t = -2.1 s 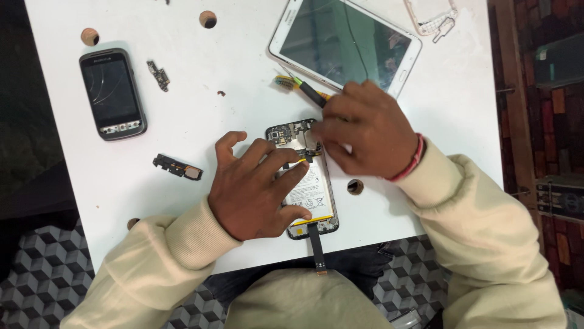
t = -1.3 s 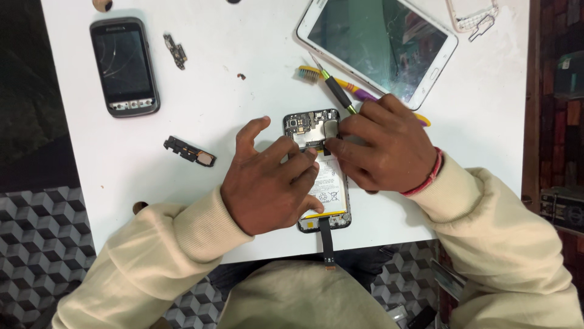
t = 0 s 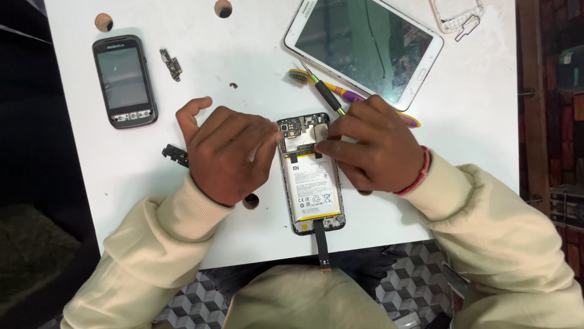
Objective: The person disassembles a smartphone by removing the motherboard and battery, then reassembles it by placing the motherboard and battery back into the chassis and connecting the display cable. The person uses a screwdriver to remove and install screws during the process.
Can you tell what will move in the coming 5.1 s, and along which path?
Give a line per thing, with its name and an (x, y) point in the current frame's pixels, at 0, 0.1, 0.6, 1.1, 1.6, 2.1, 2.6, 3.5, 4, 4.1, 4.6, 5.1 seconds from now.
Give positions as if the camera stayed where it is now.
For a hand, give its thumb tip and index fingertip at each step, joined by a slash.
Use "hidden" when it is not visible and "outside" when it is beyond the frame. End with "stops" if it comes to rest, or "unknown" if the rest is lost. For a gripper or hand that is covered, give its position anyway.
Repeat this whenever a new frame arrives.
black flex ribbon cable: (321, 244) (321, 244) (321, 244) (321, 244) (321, 244) (321, 244) (321, 244) (321, 244) (321, 244) (321, 244) (321, 244) (323, 197)
left hand: (275, 130)/(271, 136) (276, 131)/(272, 135) (280, 130)/(275, 136) (274, 122)/(270, 130) (273, 125)/(276, 117) (272, 127)/(277, 125) (274, 132)/(279, 128) (285, 157)/(287, 128) (199, 113)/(217, 104) (209, 110)/(227, 103) (229, 111)/(248, 109) (257, 128)/(273, 125)
right hand: (338, 155)/(321, 149) (334, 156)/(317, 149) (334, 140)/(317, 144) (344, 133)/(321, 136) (330, 141)/(323, 144) (323, 140)/(309, 143) (339, 135)/(322, 143) (348, 124)/(331, 136) (344, 181)/(348, 171) (360, 197)/(368, 196) (332, 232)/(306, 207) (314, 187)/(315, 171)

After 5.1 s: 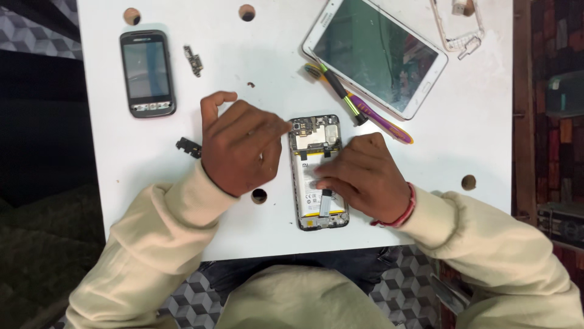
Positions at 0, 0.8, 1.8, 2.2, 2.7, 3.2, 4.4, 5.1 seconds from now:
black flex ribbon cable: (326, 201) (320, 224) (319, 197) (318, 186) (311, 182) (310, 179) (305, 174) (306, 167)
left hand: (270, 129)/(286, 127) (306, 215)/(326, 166) (308, 220)/(326, 173) (293, 154)/(293, 130) (297, 159)/(297, 134) (297, 161)/(296, 132) (293, 160)/(300, 155) (298, 160)/(302, 154)
right hand: (320, 189)/(322, 174) (329, 242)/(321, 234) (356, 218)/(342, 208) (314, 157)/(313, 150) (312, 155)/(310, 143) (330, 165)/(312, 145) (336, 159)/(318, 148) (330, 158)/(320, 145)

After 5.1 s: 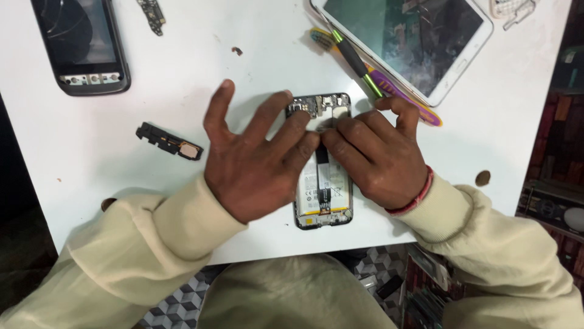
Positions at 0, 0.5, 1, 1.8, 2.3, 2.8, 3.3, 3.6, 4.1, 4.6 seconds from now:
opened smartphone chassis with battery: (322, 162) (322, 162) (321, 170) (319, 180) (316, 176) (318, 185) (320, 189) (328, 185) (325, 189) (321, 158)
black flex ribbon cable: (323, 174) (327, 207) (327, 207) (327, 207) (327, 207) (327, 207) (328, 206) (339, 199) (337, 199) (324, 176)
left hand: (301, 150)/(306, 142) (314, 172)/(320, 101) (295, 165)/(323, 99) (276, 157)/(314, 100) (289, 164)/(318, 103) (277, 155)/(310, 110) (271, 150)/(302, 123) (272, 141)/(301, 112) (305, 150)/(282, 91) (296, 137)/(282, 66)
right hand: (339, 147)/(330, 132) (341, 175)/(341, 146) (337, 252)/(298, 185) (330, 254)/(297, 203) (310, 236)/(293, 236) (328, 247)/(320, 254) (339, 242)/(339, 238) (352, 236)/(352, 232) (358, 244)/(357, 238) (324, 224)/(324, 221)

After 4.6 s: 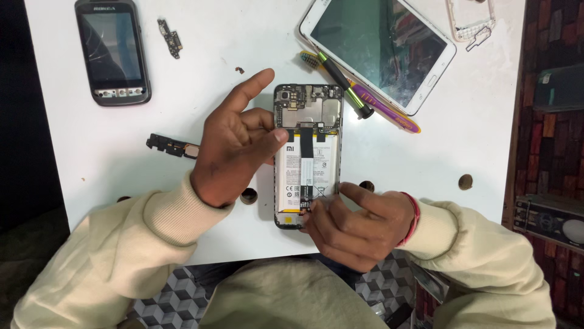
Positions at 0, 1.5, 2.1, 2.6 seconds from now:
opened smartphone chassis with battery: (308, 156) (337, 170) (309, 158) (300, 172)
black flex ribbon cable: (307, 169) (335, 187) (309, 176) (302, 181)
left hand: (282, 135)/(270, 76) (316, 197)/(314, 126) (306, 159)/(293, 113) (293, 147)/(267, 127)
right hand: (310, 215)/(309, 211) (356, 158)/(354, 151) (355, 130)/(355, 101) (361, 108)/(364, 86)

